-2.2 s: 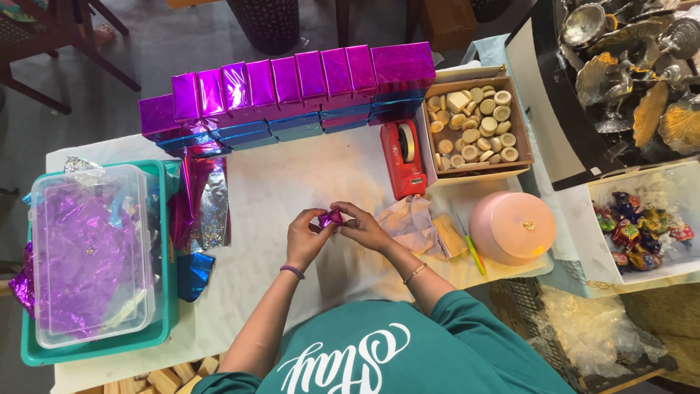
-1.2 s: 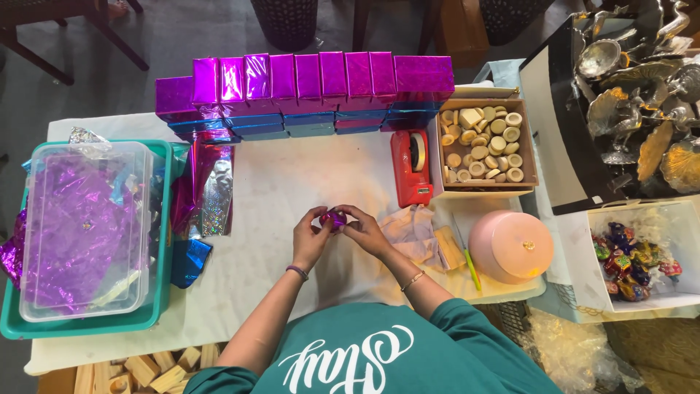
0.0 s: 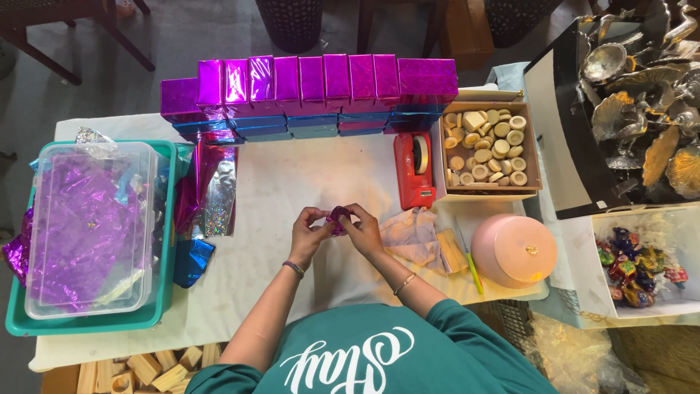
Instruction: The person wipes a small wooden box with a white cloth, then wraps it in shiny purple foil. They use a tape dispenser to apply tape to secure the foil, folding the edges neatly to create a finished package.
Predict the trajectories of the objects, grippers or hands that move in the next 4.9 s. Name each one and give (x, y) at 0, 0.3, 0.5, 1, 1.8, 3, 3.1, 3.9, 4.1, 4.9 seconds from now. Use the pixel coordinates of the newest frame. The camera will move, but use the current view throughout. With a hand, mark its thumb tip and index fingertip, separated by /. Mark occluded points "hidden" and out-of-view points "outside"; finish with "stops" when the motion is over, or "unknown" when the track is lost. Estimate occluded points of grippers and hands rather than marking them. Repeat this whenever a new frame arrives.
left hand: (331, 222)/(324, 214) (332, 221)/(331, 219) (330, 217)/(332, 217) (331, 215)/(327, 205) (338, 229)/(336, 217) (333, 233)/(338, 231) (333, 235)/(339, 231) (324, 229)/(325, 213) (336, 225)/(330, 207) (340, 226)/(336, 213)
right hand: (340, 215)/(340, 212) (341, 214)/(340, 211) (340, 214)/(340, 211) (349, 214)/(339, 209) (342, 219)/(339, 216) (341, 221)/(341, 218) (342, 222)/(341, 218) (342, 223)/(338, 216) (342, 224)/(337, 215) (345, 228)/(337, 214)

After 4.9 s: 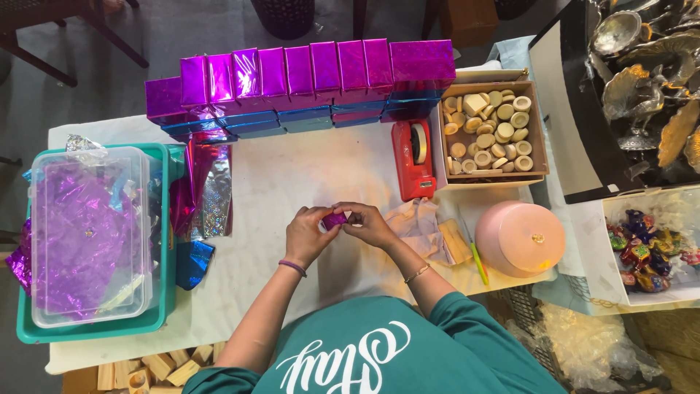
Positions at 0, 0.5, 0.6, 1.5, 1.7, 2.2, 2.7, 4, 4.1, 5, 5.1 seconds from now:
small wooden box wrapped in purple foil: (334, 220) (333, 219) (334, 219) (334, 218) (333, 217) (333, 213) (329, 209) (330, 210) (330, 209) (326, 200) (326, 206)
left hand: (338, 225)/(334, 212) (337, 226)/(332, 212) (337, 227)/(333, 212) (338, 223)/(331, 212) (339, 222)/(331, 211) (338, 217)/(331, 206) (327, 208)/(321, 195) (332, 208)/(323, 198) (332, 209)/(323, 198) (295, 198)/(302, 193) (294, 207)/(302, 199)
right hand: (344, 226)/(336, 212) (422, 181)/(423, 177) (425, 174)/(427, 170) (428, 182)/(427, 179) (426, 184)/(441, 179) (425, 184)/(425, 184) (377, 218)/(376, 217) (338, 208)/(343, 209) (338, 208)/(348, 211) (325, 245)/(325, 232) (319, 242)/(319, 221)

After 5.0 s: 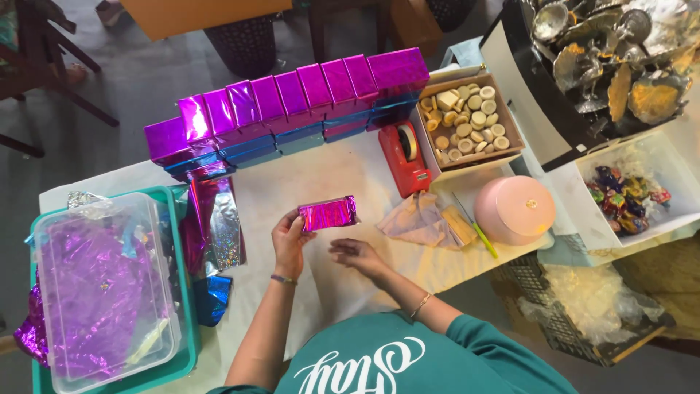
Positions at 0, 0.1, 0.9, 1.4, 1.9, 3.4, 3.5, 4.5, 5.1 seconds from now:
small wooden box wrapped in purple foil: (328, 213) (330, 218) (335, 243) (337, 241) (337, 240) (346, 241) (346, 242) (343, 239) (342, 237)
left hand: (299, 217)/(304, 211) (300, 225)/(306, 216) (321, 238)/(322, 231) (335, 253)/(330, 241) (330, 242)/(311, 221) (333, 238)/(335, 235) (333, 239)/(334, 236) (342, 247)/(336, 236) (320, 242)/(329, 227)
right hand: (335, 257)/(332, 246) (330, 252)/(326, 233) (343, 251)/(336, 232) (337, 261)/(338, 243) (334, 254)/(335, 234) (356, 235)/(351, 229) (354, 236)/(351, 232) (347, 246)/(344, 228) (346, 240)/(344, 227)

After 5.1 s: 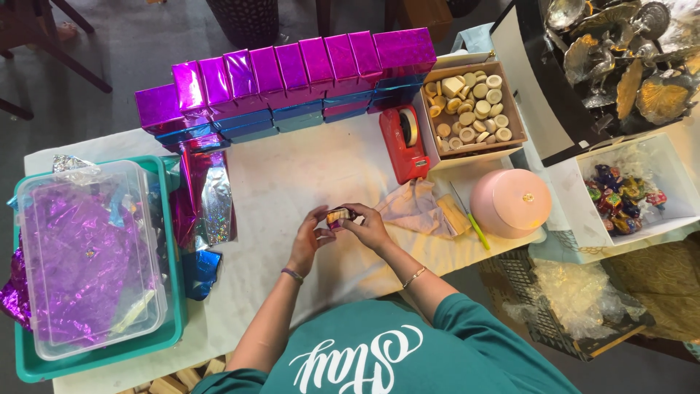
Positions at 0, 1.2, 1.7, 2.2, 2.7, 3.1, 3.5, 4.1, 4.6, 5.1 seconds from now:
left hand: (316, 221)/(325, 207) (333, 221)/(328, 214) (334, 221)/(328, 216) (334, 222)/(327, 216) (336, 223)/(329, 215) (336, 222)/(336, 216) (336, 227)/(334, 222) (336, 236)/(337, 219) (329, 240)/(339, 221) (325, 241)/(334, 221)
right hand: (342, 221)/(341, 208) (354, 215)/(349, 210) (347, 228)/(354, 211) (354, 224)/(348, 215) (353, 219)/(352, 205) (348, 218)/(346, 216) (349, 233)/(344, 218) (353, 228)/(348, 224) (359, 219)/(360, 207) (424, 144)/(428, 143)

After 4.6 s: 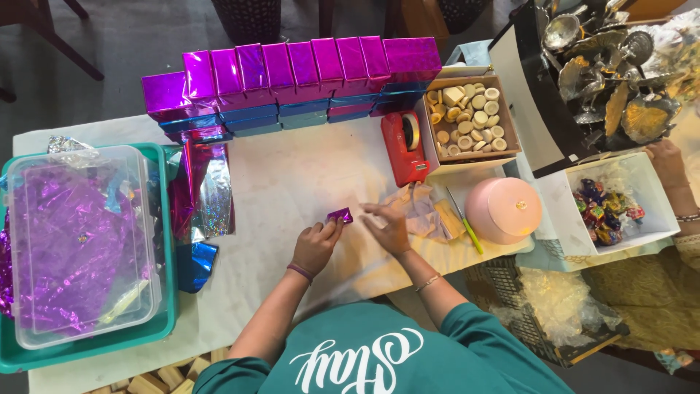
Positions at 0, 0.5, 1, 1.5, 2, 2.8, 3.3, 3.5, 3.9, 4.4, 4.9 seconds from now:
small wooden box wrapped in purple foil: (340, 217) (337, 217) (332, 209) (330, 214) (333, 217) (338, 219) (331, 216) (333, 215) (333, 217) (335, 215) (321, 216)
left hand: (330, 237)/(342, 218) (326, 238)/(337, 219) (324, 213)/(327, 203) (315, 218)/(314, 208) (342, 231)/(318, 199) (331, 221)/(325, 220) (322, 219)/(329, 206) (317, 217)/(328, 207) (319, 218)/(325, 206) (320, 217)/(327, 209) (330, 223)/(323, 207)
right hand: (362, 217)/(363, 205) (426, 148)/(430, 148) (422, 156)/(427, 155) (364, 207)/(363, 202) (338, 230)/(343, 196) (333, 226)/(345, 204) (337, 227)/(343, 208) (352, 228)/(353, 205) (352, 215)/(348, 212) (351, 214)/(348, 211) (341, 218)/(338, 210)

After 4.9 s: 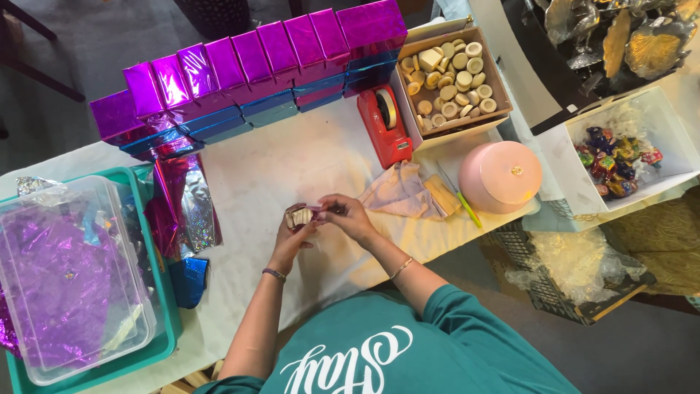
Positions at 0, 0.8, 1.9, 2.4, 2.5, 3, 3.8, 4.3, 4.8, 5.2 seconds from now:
small wooden box wrapped in purple foil: (303, 217) (305, 223) (307, 212) (305, 213) (309, 212) (306, 212) (310, 214) (320, 218) stops
left hand: (312, 223)/(305, 206) (310, 229)/(291, 206) (300, 218)/(291, 211) (295, 208)/(290, 211) (300, 211)/(295, 209) (296, 209)/(293, 210) (298, 209)/(294, 210) (309, 211)/(306, 211) stops
right hand: (323, 216)/(319, 207) (316, 235)/(313, 212) (314, 231)/(318, 212) (310, 230)/(315, 210) (312, 229)/(316, 209) (311, 229)/(317, 209) (314, 229)/(318, 206) (323, 215)/(325, 211) (324, 212)/(321, 208) (319, 209)/(318, 206)

